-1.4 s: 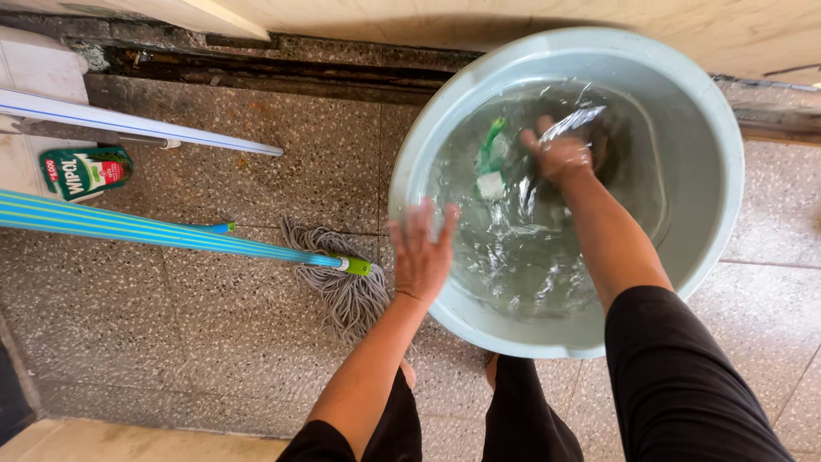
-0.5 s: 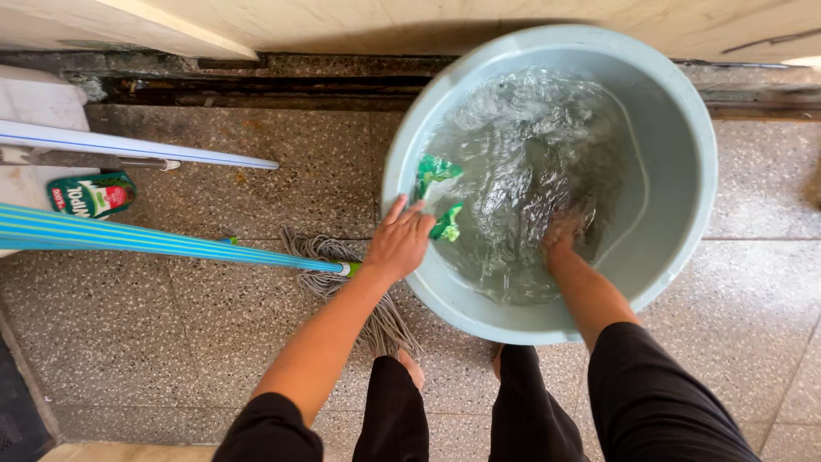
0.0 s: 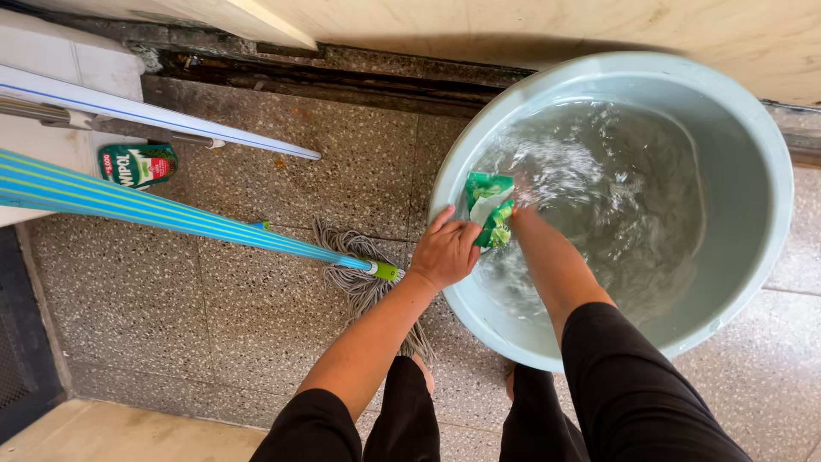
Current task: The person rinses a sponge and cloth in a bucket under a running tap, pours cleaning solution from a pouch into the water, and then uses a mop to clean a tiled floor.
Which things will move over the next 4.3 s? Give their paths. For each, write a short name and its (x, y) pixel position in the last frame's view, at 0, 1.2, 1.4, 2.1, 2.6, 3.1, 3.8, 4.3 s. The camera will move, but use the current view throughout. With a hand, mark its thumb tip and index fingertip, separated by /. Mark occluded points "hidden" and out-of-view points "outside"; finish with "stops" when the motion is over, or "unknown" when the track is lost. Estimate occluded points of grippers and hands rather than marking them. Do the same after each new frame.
light blue plastic bucket: (612, 212) (612, 212) (612, 212) (612, 212) (608, 237) (630, 388) (620, 417) outside
green dish soap pouch: (489, 205) (487, 217) (494, 229) (452, 294) (424, 339) (462, 406) hidden hidden
grey cleaning cloth: hidden (512, 270) (507, 284) (431, 345) (413, 401) outside outside outside
yellow sponge: hidden hidden hidden (438, 332) (417, 369) (453, 440) outside outside
left hand: (474, 243)/(475, 232) (479, 239)/(480, 227) (476, 248)/(485, 220) (423, 320)/(415, 305) (404, 363)/(387, 345) (442, 448)/(416, 415) outside outside
right hand: (484, 187)/(484, 175) (512, 270)/(507, 251) (505, 294)/(505, 264) (523, 362)/(543, 351) (576, 364)/(577, 361) outside (709, 455)/(709, 450) outside

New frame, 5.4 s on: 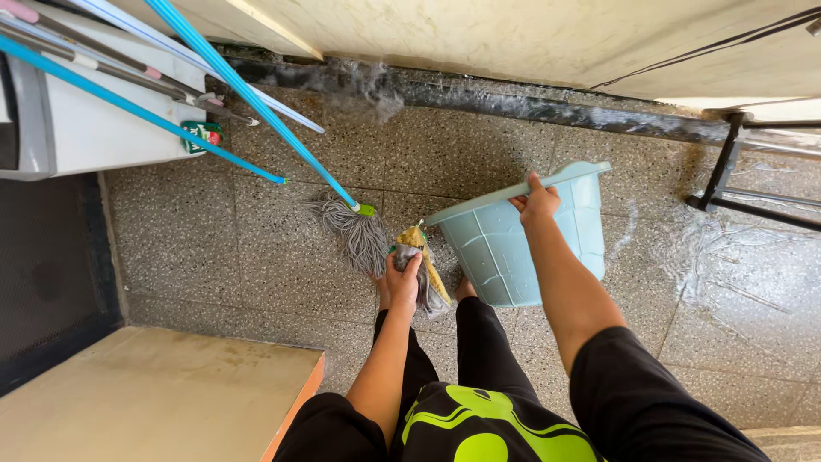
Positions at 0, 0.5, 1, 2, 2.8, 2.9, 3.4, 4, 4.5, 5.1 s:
light blue plastic bucket: (516, 237) (497, 189) (508, 197) (508, 197) (514, 192) (514, 197) (494, 215) (498, 215) (494, 213) (420, 218)
green dish soap pouch: hidden hidden hidden (465, 210) (407, 200) (408, 211) (397, 210) (401, 206) (399, 212) (437, 218)
grey cleaning cloth: (421, 280) (416, 284) (442, 280) (482, 245) (467, 232) (459, 235) (475, 225) (494, 213) (435, 230) (490, 258)
yellow sponge: (422, 254) (418, 259) (441, 253) (488, 227) hidden hidden hidden hidden hidden hidden
left hand: (418, 256)/(403, 250) (413, 255)/(398, 252) (434, 251)/(418, 245) (493, 240)/(472, 222) (427, 204)/(415, 202) (425, 215)/(416, 213) (416, 224)/(407, 213) (417, 223)/(411, 217) (420, 225)/(412, 221) (469, 225)/(461, 223)
right hand: (531, 172)/(534, 180) (556, 241)/(556, 242) (806, 46)/outside (552, 190)/(573, 164) (478, 217)/(474, 218) (457, 222)/(457, 222) (444, 182)/(447, 176) (499, 206)/(501, 205) (436, 216)/(423, 214) (481, 260)/(496, 238)

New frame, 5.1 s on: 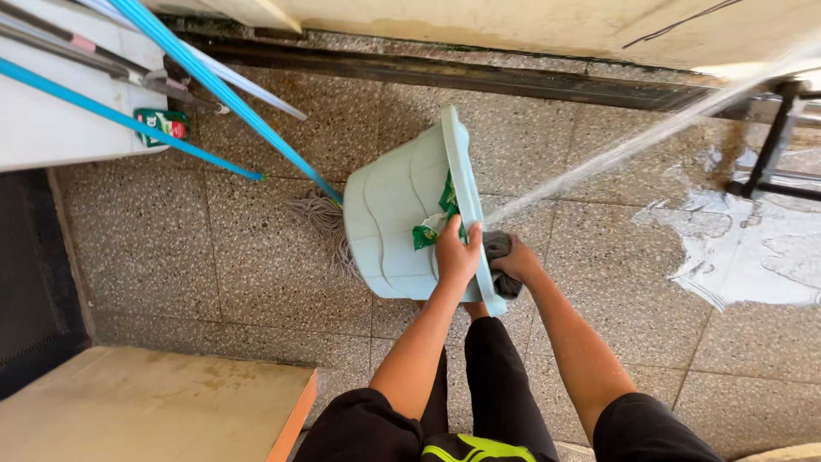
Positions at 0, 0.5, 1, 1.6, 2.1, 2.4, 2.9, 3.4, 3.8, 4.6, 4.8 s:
light blue plastic bucket: (417, 216) (454, 206) (454, 251) (410, 280) (455, 257) (538, 212) (500, 228) stops
green dish soap pouch: (439, 216) (490, 192) (425, 245) (443, 232) (445, 242) (424, 249) (468, 252) hidden hidden outside outside
grey cleaning cloth: (502, 262) (545, 278) (508, 339) (531, 339) (556, 339) (519, 309) (551, 310) (574, 379) outside outside hidden
yellow sponge: hidden hidden hidden hidden hidden hidden hidden (530, 330) (550, 358) outside outside
left hand: (480, 223)/(468, 221) (535, 200)/(519, 200) (467, 240)/(453, 241) (487, 238)/(481, 230) (484, 243)/(481, 234) (453, 253)/(442, 246) (492, 258)/(490, 246) (507, 300)/(579, 300) (522, 327)/(548, 292) outside outside
right hand: (491, 264)/(507, 237) (536, 275)/(539, 259) (478, 332)/(481, 288) (498, 330)/(479, 296) (513, 338)/(503, 305) (500, 312)/(505, 273) (579, 296)/(558, 274) (669, 381)/(652, 343) outside unknown

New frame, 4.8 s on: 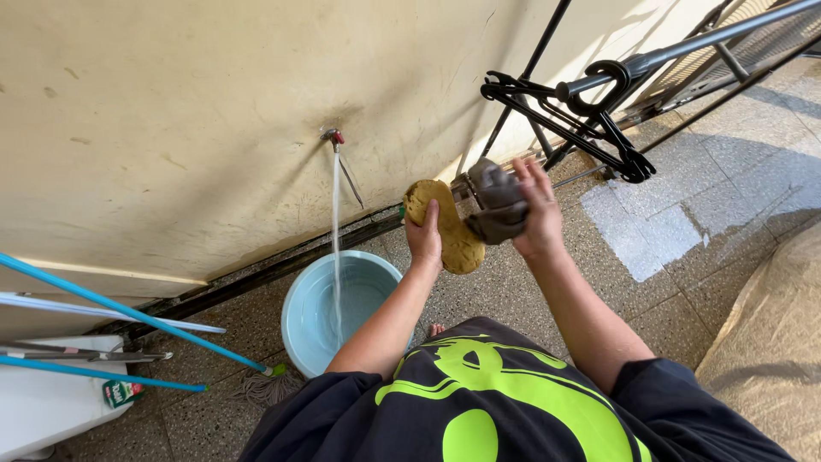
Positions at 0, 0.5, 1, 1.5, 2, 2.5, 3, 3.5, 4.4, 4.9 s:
green dish soap pouch: (402, 210) hidden hidden hidden hidden (285, 383) (226, 431) outside outside outside
grey cleaning cloth: (494, 201) (592, 75) (593, 76) (582, 92) hidden hidden hidden hidden hidden hidden
yellow sponge: (444, 227) (416, 230) (400, 253) (404, 256) (383, 261) (332, 360) (257, 457) outside outside outside
left hand: (433, 200)/(424, 196) (402, 207)/(396, 202) (381, 232)/(376, 227) (382, 235)/(379, 230) (346, 267)/(367, 249) (287, 355)/(294, 348) (222, 446)/(245, 440) outside outside outside
right hand: (522, 186)/(515, 168) (606, 102)/(628, 8) (630, 25)/(630, 26) (584, 67)/(590, 56) (416, 305)/(387, 264) (331, 336)/(330, 339) (239, 442)/(236, 445) outside outside outside

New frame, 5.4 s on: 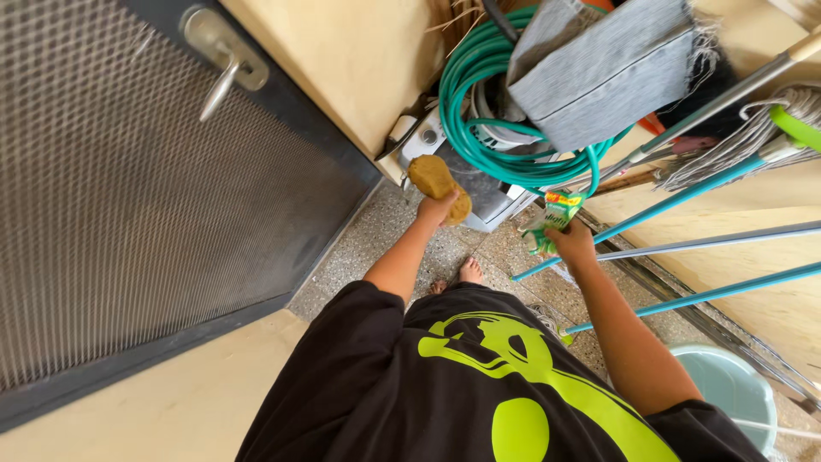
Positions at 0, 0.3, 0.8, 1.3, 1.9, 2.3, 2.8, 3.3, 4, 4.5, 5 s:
green dish soap pouch: (553, 221) (562, 230) (580, 298) (587, 455) outside outside outside outside outside outside outside
yellow sponge: (439, 187) (435, 157) (435, 150) stops
string mop with blue striped handle: (613, 317) (613, 317) (613, 317) (613, 317) (613, 317) (618, 308) (617, 304) (634, 320) outside outside (726, 426)
left hand: (459, 193)/(449, 196) (450, 160)/(416, 157) (456, 184)/(427, 164) (558, 313)/(567, 308) (691, 365)/(698, 355) (787, 312)/(793, 293) outside/(817, 229) outside outside outside outside
right hand: (548, 232)/(553, 226) (553, 249)/(556, 244) (556, 308)/(569, 307) (554, 429)/(563, 433) outside outside outside outside outside outside outside

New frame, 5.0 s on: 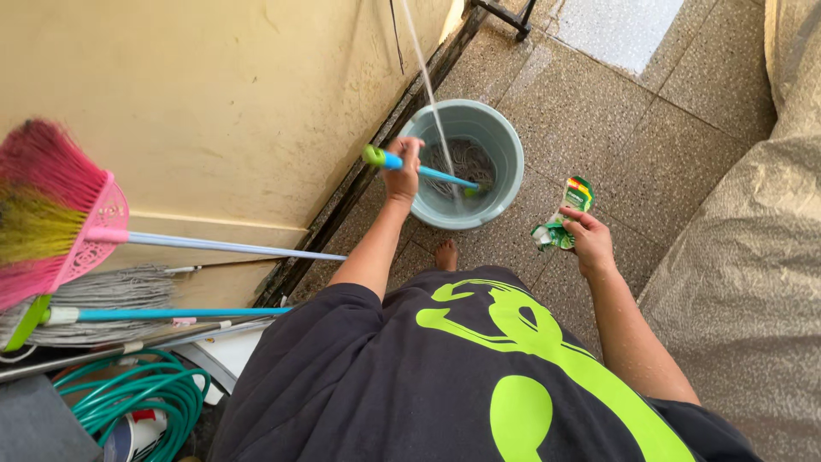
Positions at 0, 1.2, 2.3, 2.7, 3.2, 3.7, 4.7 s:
green dish soap pouch: (566, 213) (518, 16) (501, 194) (499, 158) (506, 163) stops
string mop with blue striped handle: (443, 177) (468, 167) (533, 133) (537, 120) (491, 95) (472, 102) (478, 104)
left hand: (417, 138)/(422, 144) (517, 87)/(511, 88) (486, 199)/(469, 200) (508, 164)/(490, 164) (518, 198)/(504, 203) (507, 197)/(495, 200) (512, 209)/(501, 213)
right hand: (565, 223)/(562, 210) (530, 101)/(509, 75) outside (590, 63)/(606, 69) outside outside outside

